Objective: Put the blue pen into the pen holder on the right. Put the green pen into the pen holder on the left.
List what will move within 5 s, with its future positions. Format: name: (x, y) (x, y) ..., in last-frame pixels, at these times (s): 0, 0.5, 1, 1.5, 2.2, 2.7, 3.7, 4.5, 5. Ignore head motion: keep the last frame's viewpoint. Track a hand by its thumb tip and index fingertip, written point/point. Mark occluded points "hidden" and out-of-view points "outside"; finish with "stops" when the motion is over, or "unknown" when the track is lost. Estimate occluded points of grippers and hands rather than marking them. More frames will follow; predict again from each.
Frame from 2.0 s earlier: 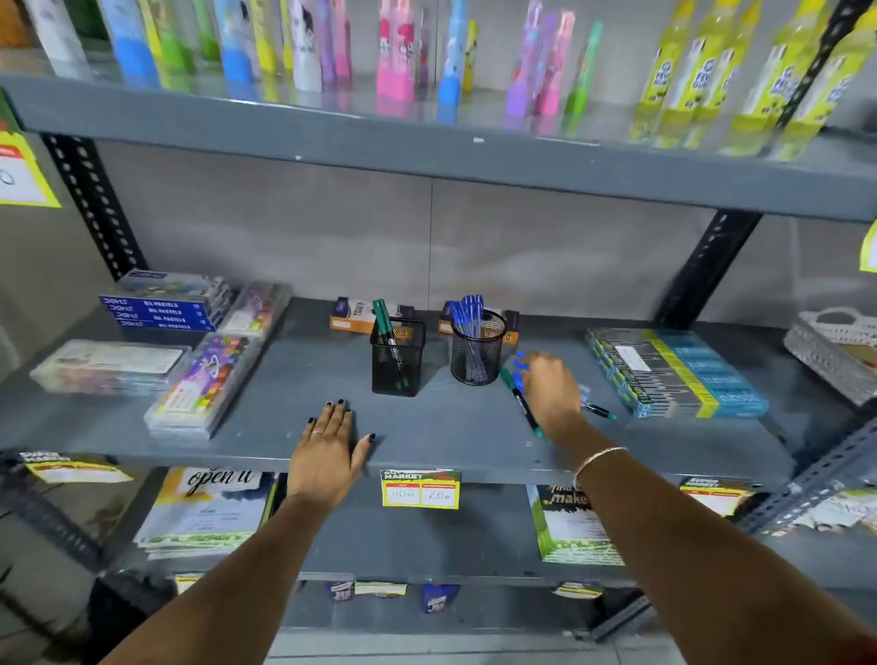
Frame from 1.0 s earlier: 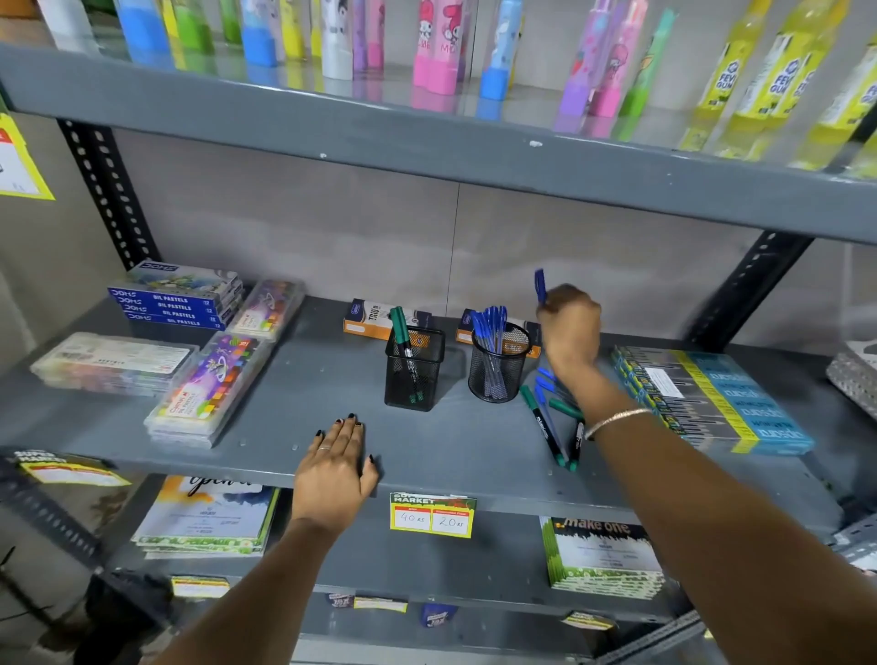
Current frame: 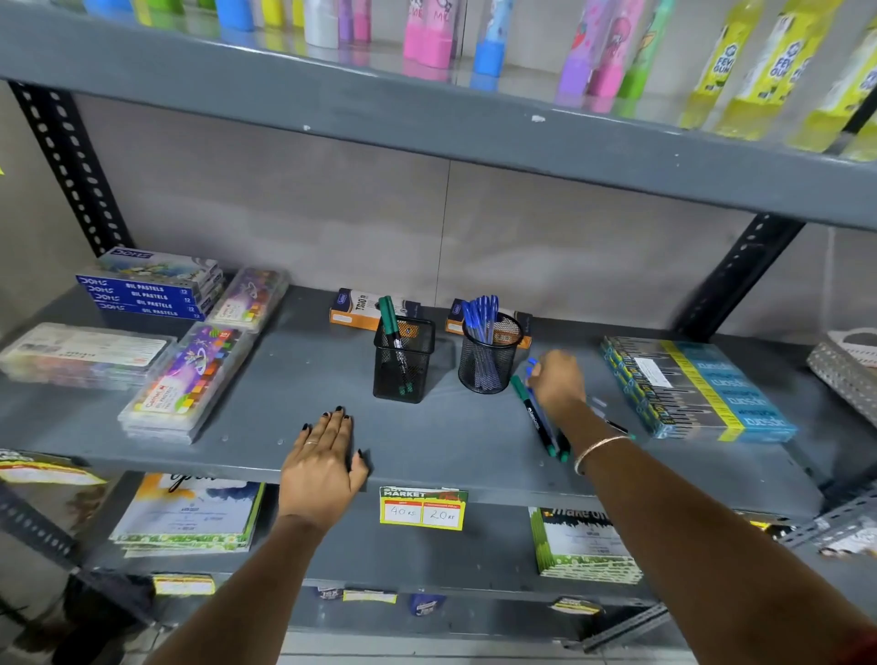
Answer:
green marker pen: (534, 415) (536, 391) (414, 293) (400, 339) (404, 342) (404, 342) (404, 342) (404, 342) hidden
blue ballpoint pen: hidden hidden hidden hidden (543, 409) (532, 404) (492, 328) stops
green marker pen: (607, 422) (607, 422) (607, 422) (607, 422) (607, 422) (607, 422) (607, 422) (557, 328) (403, 332)
left hand: (353, 454)/(338, 438) (355, 452)/(338, 438) (336, 445)/(315, 433) (331, 451)/(315, 439) stops
right hand: (543, 376)/(542, 374) (542, 375)/(541, 376) (417, 293)/(421, 287) (421, 324)/(418, 315) (555, 394)/(559, 387) (534, 400)/(536, 401) (561, 326)/(567, 322) (547, 308)/(554, 307) (409, 316)/(417, 310)

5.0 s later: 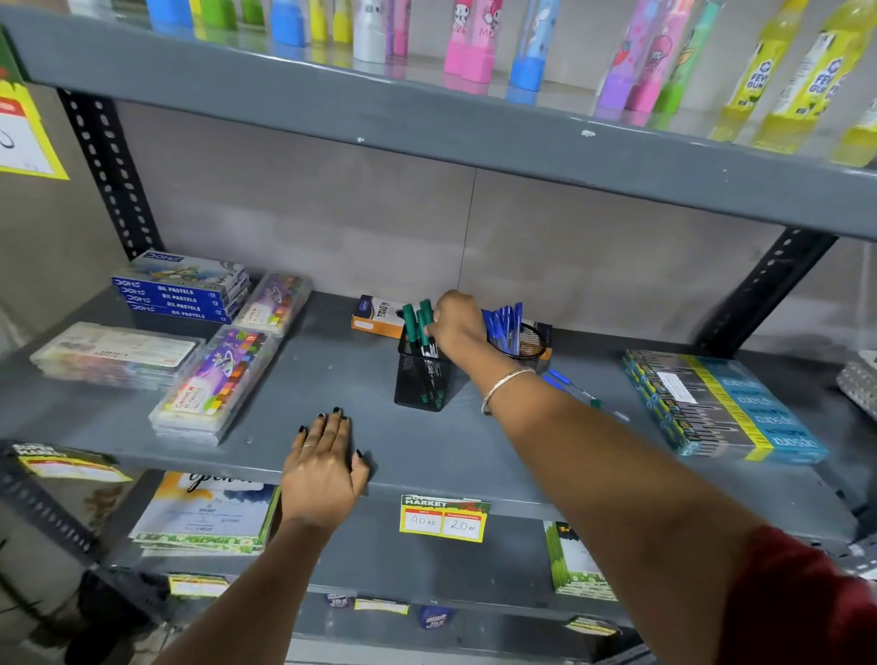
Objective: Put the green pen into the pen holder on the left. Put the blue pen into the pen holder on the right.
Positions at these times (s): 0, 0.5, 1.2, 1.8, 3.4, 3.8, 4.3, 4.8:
blue ballpoint pen: (582, 394) (577, 389) (570, 383) (564, 295) (525, 345) (525, 345) hidden hidden
green marker pen: (590, 449) (590, 449) (590, 449) (590, 449) (591, 446) (569, 386) (435, 301) hidden
right hand: (433, 325)/(440, 318) (476, 307)/(479, 301) (591, 394)/(584, 386) (565, 290)/(565, 298) (588, 436)/(598, 429) (567, 379)/(577, 388) (444, 308)/(448, 297) (449, 315)/(444, 309)

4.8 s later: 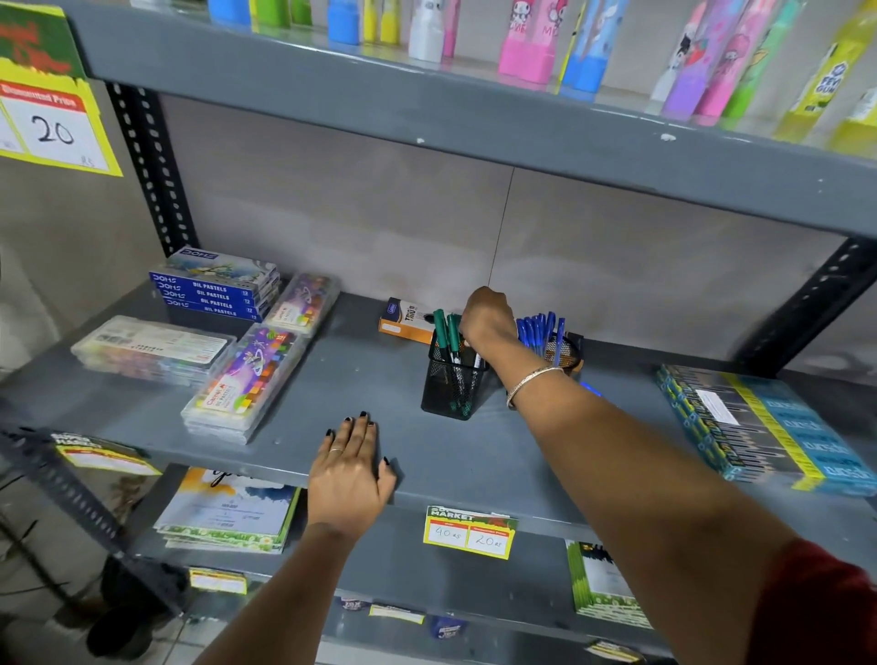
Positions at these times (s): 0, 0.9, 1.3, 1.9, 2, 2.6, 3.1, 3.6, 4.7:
green marker pen: hidden hidden hidden hidden hidden hidden (495, 329) (481, 259) (467, 350)
right hand: (480, 322)/(475, 316) (563, 315)/(550, 318) (523, 346)/(516, 350) (489, 384)/(486, 349) (490, 385)/(490, 345) (480, 363)/(475, 362) (479, 316)/(468, 323) (486, 255)/(475, 250) (547, 301)/(524, 298)

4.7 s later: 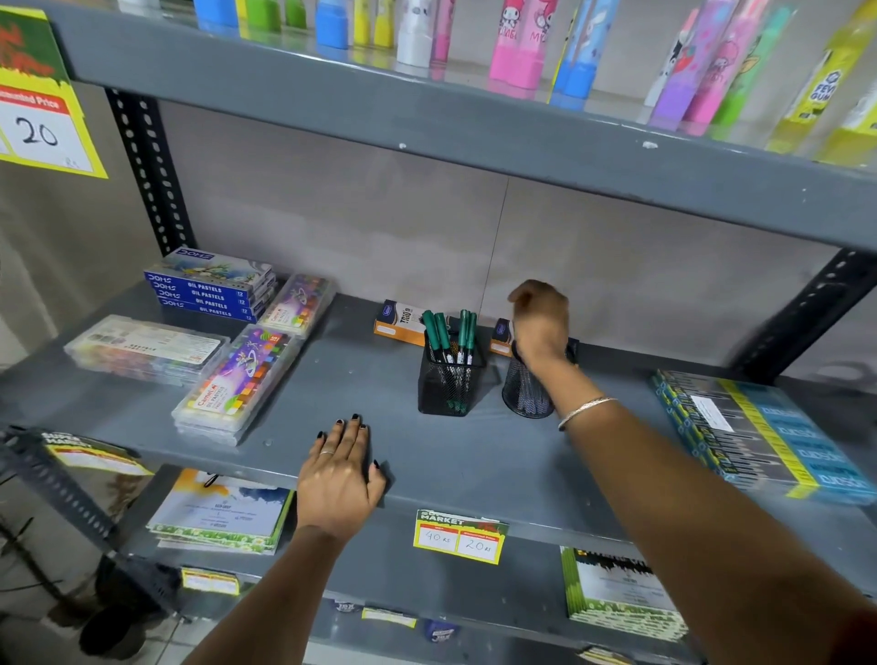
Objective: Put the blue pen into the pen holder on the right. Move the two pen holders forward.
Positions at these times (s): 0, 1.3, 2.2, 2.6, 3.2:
round black mesh pen holder: (529, 385) (529, 385) (546, 376) (547, 374) (562, 407)
blue ballpoint pen: hidden (538, 336) (552, 357) stops
left hand: (369, 465)/(354, 449) (369, 466)/(353, 447) (381, 452)/(358, 431) (487, 403)/(407, 361) (481, 420)/(437, 402)
right hand: (541, 305)/(518, 302) (541, 335)/(546, 336) (506, 396)/(572, 369) (509, 396)/(571, 378) (520, 429)/(563, 413)

